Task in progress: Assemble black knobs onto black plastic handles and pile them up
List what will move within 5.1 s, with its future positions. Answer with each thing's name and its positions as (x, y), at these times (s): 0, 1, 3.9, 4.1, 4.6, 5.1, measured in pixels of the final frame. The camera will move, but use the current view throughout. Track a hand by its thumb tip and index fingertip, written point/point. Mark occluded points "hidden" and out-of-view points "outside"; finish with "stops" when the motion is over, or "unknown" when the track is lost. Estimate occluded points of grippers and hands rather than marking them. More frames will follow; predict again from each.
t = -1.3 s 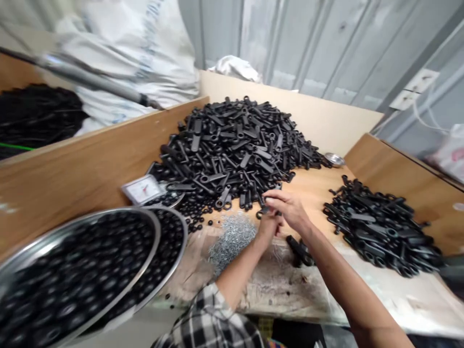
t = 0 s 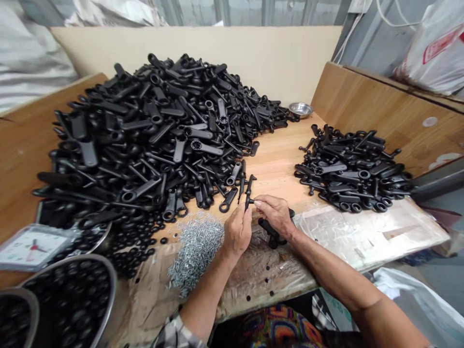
black plastic handle: (268, 229) (268, 229) hidden (230, 197) (232, 214) (238, 215)
small round black knob: hidden hidden (179, 214) (235, 199) (250, 200) (249, 200)
right hand: (257, 203)/(254, 205) (261, 199)/(254, 199) (182, 222)/(178, 212) (236, 207)/(234, 193) (251, 205)/(247, 198) (251, 202)/(246, 197)

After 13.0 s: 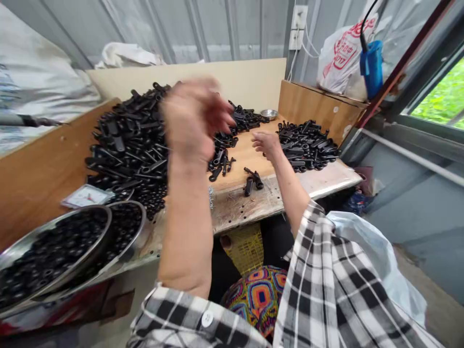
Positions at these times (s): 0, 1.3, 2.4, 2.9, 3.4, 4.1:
black plastic handle: (249, 186) (230, 166) (220, 167) (218, 170) (223, 169) (229, 168)
small round black knob: hidden hidden hidden hidden (215, 155) (236, 165)
left hand: (216, 108)/(235, 129) (239, 173)/(242, 175) (240, 172)/(242, 172) (240, 171)/(241, 171) unknown
right hand: (254, 136)/(252, 137) (233, 163)/(229, 162) (167, 174)/(170, 177) (156, 211)/(161, 209) (213, 160)/(213, 156) (235, 168)/(233, 166)

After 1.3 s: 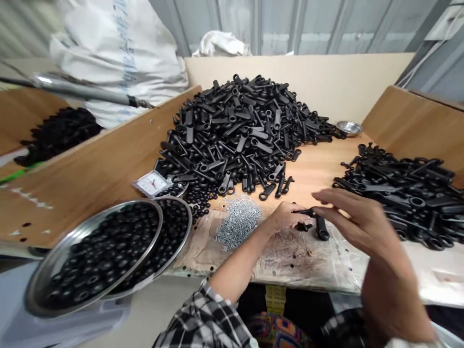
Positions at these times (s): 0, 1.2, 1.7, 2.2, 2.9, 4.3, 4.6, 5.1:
black plastic handle: (303, 212) (285, 203) (280, 205) (286, 205) (293, 204) (298, 208) (332, 188) hidden
small round black knob: hidden hidden hidden (287, 189) (304, 204) (302, 205) (339, 186) hidden
left hand: (306, 218)/(307, 217) (302, 210)/(304, 211) (303, 209)/(303, 209) unknown
right hand: (321, 223)/(310, 213) (223, 192)/(224, 194) (199, 218)/(204, 215) (283, 196)/(282, 189) (303, 209)/(299, 203) (301, 205)/(297, 208) (340, 184)/(336, 187) (355, 174)/(357, 171)

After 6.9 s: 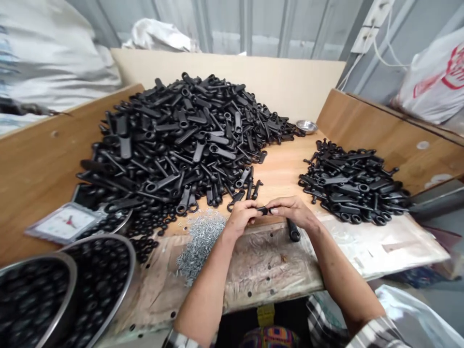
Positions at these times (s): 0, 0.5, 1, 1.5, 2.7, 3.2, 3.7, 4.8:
black plastic handle: (258, 210) (260, 200) (252, 209) (254, 209) (259, 212) (348, 144) hidden hidden
left hand: (262, 211)/(261, 209) (261, 203)/(261, 198) (262, 212)/(260, 212) (261, 211)/(264, 212) (263, 214)/(260, 204) (269, 216)/(261, 200) (266, 220)/(266, 205) unknown
right hand: (273, 213)/(266, 210) (274, 205)/(269, 202) (272, 206)/(268, 201) (267, 209)/(263, 207) (267, 208)/(267, 215) (360, 141)/(364, 138) (291, 233)/(290, 222) (173, 240)/(170, 239)

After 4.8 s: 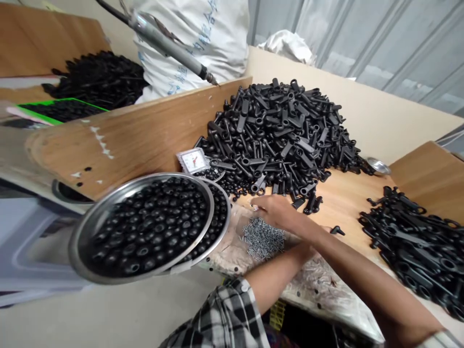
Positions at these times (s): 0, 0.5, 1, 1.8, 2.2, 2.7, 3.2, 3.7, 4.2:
black plastic handle: hidden (332, 228) (330, 238) (328, 220) (326, 218) (326, 219) (327, 223) (351, 222) hidden
small round black knob: hidden hidden (316, 192) (347, 223) (338, 222) (339, 223) (341, 225) (358, 221) hidden
right hand: (260, 209)/(256, 208) (239, 204)/(237, 203) (317, 196)/(314, 192) (351, 222)/(342, 223) (343, 223)/(336, 221) (343, 222)/(337, 226) (344, 223)/(339, 229) (361, 217)/(357, 225) outside

